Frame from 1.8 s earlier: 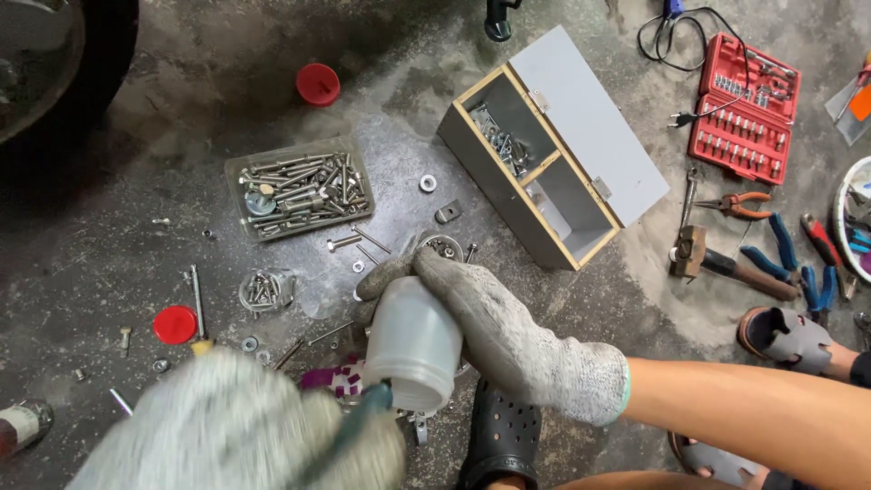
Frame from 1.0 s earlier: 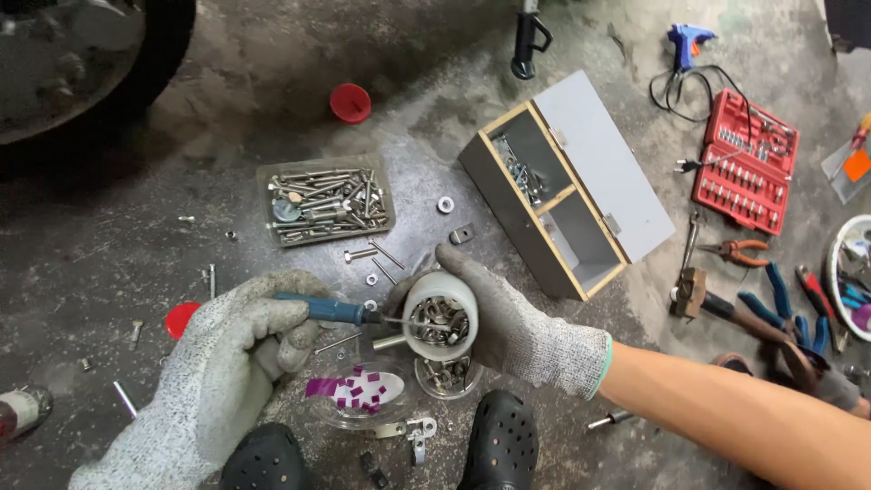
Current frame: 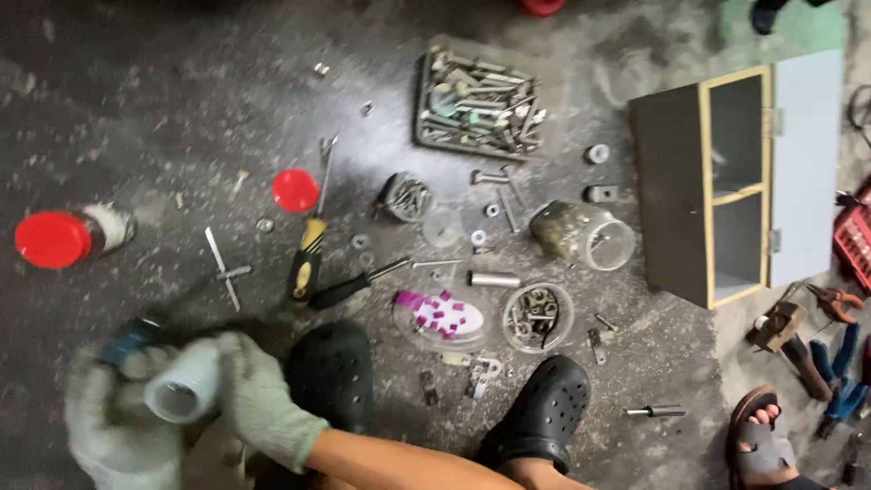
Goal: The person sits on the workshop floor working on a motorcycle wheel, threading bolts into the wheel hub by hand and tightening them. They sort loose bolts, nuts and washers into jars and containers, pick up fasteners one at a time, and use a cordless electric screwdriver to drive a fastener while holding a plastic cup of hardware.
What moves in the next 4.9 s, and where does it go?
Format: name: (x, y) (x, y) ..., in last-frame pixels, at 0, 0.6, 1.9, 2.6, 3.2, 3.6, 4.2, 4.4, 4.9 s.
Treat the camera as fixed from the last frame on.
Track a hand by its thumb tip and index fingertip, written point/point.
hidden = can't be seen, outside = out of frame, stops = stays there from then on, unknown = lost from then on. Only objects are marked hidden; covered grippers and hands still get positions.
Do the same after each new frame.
white translucent plastic cup: (188, 381) (169, 374) (181, 359) stops
blue-handled screwdriver: (131, 342) (105, 338) (212, 387) (251, 370) stops
round metal bushing: hidden hidden hidden hidden hidden (516, 367) (540, 392) (576, 387) (508, 362)
left hand: (107, 384)/(128, 371) (86, 368)/(91, 350) (201, 402)/(195, 388) (371, 299)/(360, 286) (450, 390)/(441, 388) (393, 346)/(399, 343) (147, 295)/(148, 288) (279, 264)/(259, 242) (384, 229)/(374, 221)
right hand: (234, 340)/(221, 348) (197, 369)/(204, 345) (293, 338)/(302, 298) (559, 289)/(549, 268) (535, 371)/(526, 357) (522, 386)/(524, 387) (537, 403)/(545, 395) (585, 392)/(586, 379) (593, 401)/(589, 356)

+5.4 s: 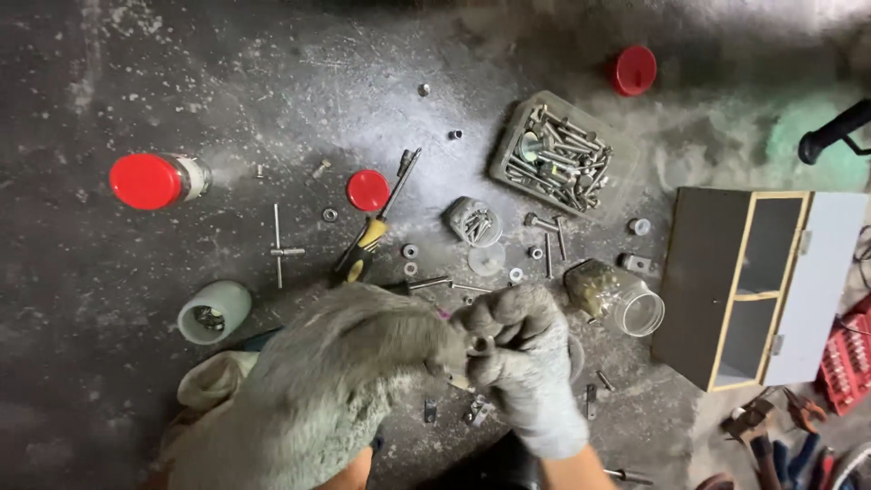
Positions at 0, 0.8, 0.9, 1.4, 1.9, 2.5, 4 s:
round metal bushing: (479, 346) (459, 357) (452, 352) (440, 330) (432, 346) (434, 385) hidden
short steel bolt: hidden hidden hidden (427, 330) (429, 351) (443, 397) hidden
left hand: (402, 378)/(449, 331) (408, 408)/(456, 366) (407, 401)/(450, 355) (417, 349)/(428, 317) (423, 350)/(432, 323) (425, 377)/(443, 354) (345, 441)/(360, 419)
right hand: (469, 364)/(502, 325) (428, 357)/(451, 320) (427, 353)/(435, 316) (446, 343)/(452, 308) (448, 383)/(451, 335) (451, 442)/(475, 396) (463, 419)/(468, 366)

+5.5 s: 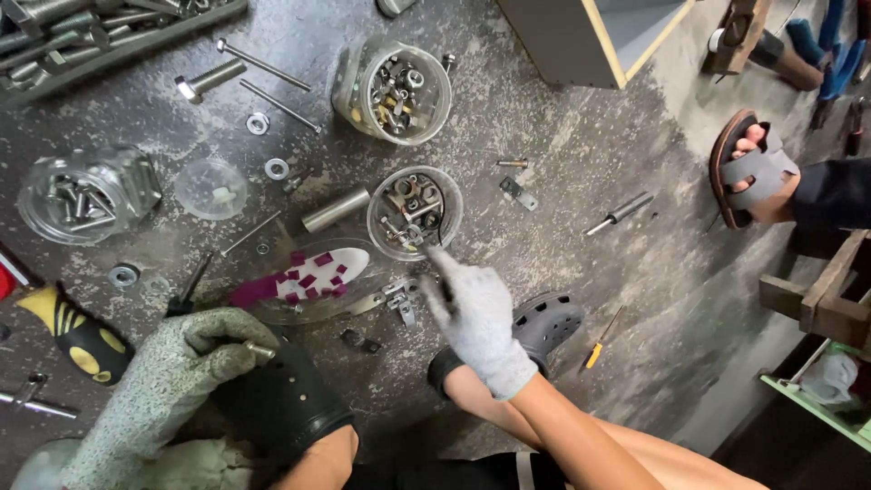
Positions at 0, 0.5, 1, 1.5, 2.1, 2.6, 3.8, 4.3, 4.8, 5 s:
round metal bushing: hidden hidden hidden hidden hidden hidden (392, 347) (343, 361) (338, 359) (334, 350)
steel bolt: (392, 227) (392, 227) (392, 227) (392, 227) (419, 307) (407, 379) (396, 355) (340, 376) (326, 370) (342, 357)
left hand: (265, 347)/(268, 346) (258, 353)/(269, 350) (265, 349)/(276, 346) (266, 346)/(278, 342) (261, 343)/(276, 336) (293, 355)/(318, 340) (370, 360)/(370, 340) (333, 361)/(338, 350) (323, 355)/(333, 353) (319, 345)/(333, 355)
right hand: (425, 278)/(435, 246) (396, 284)/(406, 229) (380, 248)/(404, 225) (387, 234)/(394, 241) (410, 294)/(415, 289) (424, 358)/(431, 332) (417, 377)/(426, 349) (380, 377)/(387, 336) (373, 380)/(375, 353) (365, 368)/(376, 330)

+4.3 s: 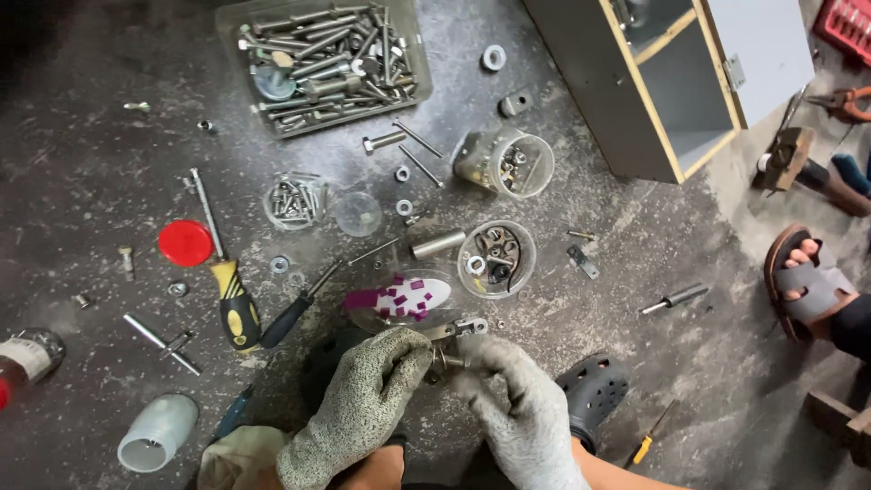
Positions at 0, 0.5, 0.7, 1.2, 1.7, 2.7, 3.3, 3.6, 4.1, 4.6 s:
round metal bushing: (434, 359) (427, 358) (423, 351) (407, 349) (440, 343) (429, 336) (441, 358) (483, 360) hidden hidden
steel bolt: (452, 361) (439, 356) (444, 351) (430, 351) (460, 344) (529, 350) (525, 282) stops
left hand: (428, 357)/(428, 350) (417, 352)/(422, 353) (414, 344)/(419, 356) (392, 330)/(411, 332) (298, 255)/(279, 247) (411, 323)/(452, 353) (453, 343)/(463, 331) (448, 382)/(479, 358) (489, 314)/(491, 306) (465, 330)/(465, 318)
right hand: (467, 375)/(472, 342) (458, 378)/(462, 355) (455, 365)/(463, 337) (451, 370)/(454, 344) (466, 356)/(471, 331) (535, 368)/(549, 346) (529, 313)/(538, 300) (496, 370)/(475, 375) (579, 346)/(564, 338) (473, 331)/(471, 316)

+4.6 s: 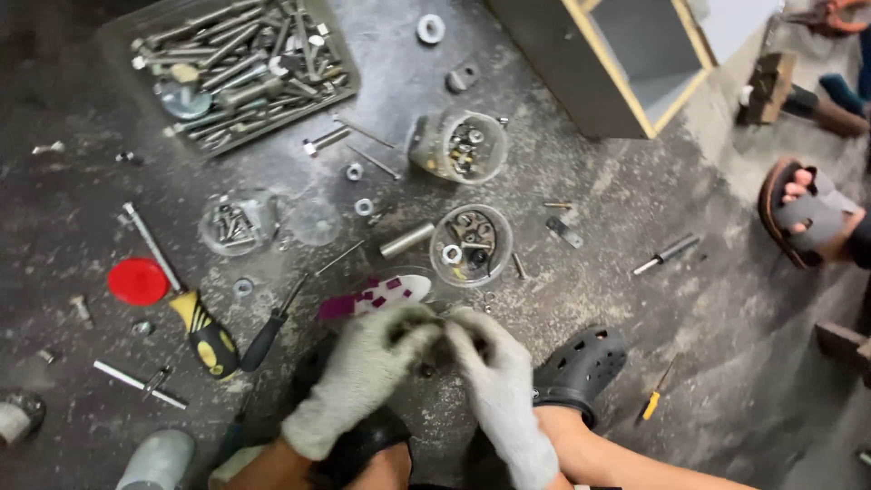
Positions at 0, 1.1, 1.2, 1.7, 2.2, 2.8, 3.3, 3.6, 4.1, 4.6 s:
round metal bushing: hidden hidden hidden (354, 323) (341, 323) (338, 321) (346, 332) (349, 331) (334, 337) (399, 285)
short steel bolt: hidden (256, 324) (256, 321) (278, 357) hidden hidden hidden hidden (274, 374) hidden
left hand: (441, 334)/(443, 319) (287, 308)/(290, 294) (283, 309)/(288, 295) (318, 347)/(319, 328) (320, 338)/(321, 325) (318, 338)/(319, 320) (310, 336)/(294, 323) (294, 349)/(296, 332) (322, 354)/(323, 330) (310, 277)/(303, 260)
right hand: (452, 332)/(451, 316) (429, 251)/(426, 220) (456, 255)/(452, 221) (369, 324)/(344, 293) (363, 322)/(339, 289) (362, 324)/(335, 289) (348, 331)/(332, 298) (338, 332)/(333, 300) (339, 326)/(325, 302) (385, 300)/(388, 268)

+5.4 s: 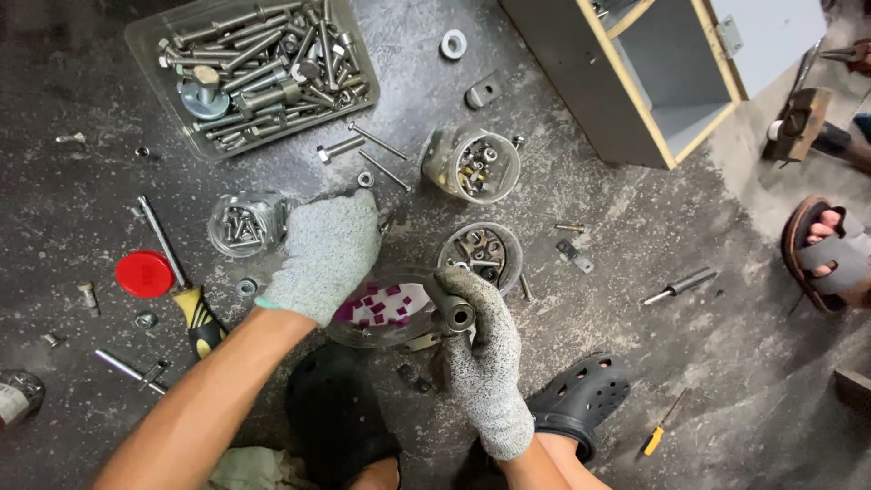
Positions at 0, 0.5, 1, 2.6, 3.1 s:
round metal bushing: (459, 316) (436, 311) (511, 284) (397, 391) (401, 394)
small silver washer: (382, 247) (399, 270) (351, 184) hidden hidden
left hand: (362, 221)/(359, 214) (423, 335)/(409, 313) (355, 218)/(338, 220) unknown
right hand: (452, 309)/(452, 279) (441, 308)/(442, 275) (498, 284)/(508, 252) (392, 385)/(399, 333) (392, 367)/(397, 325)

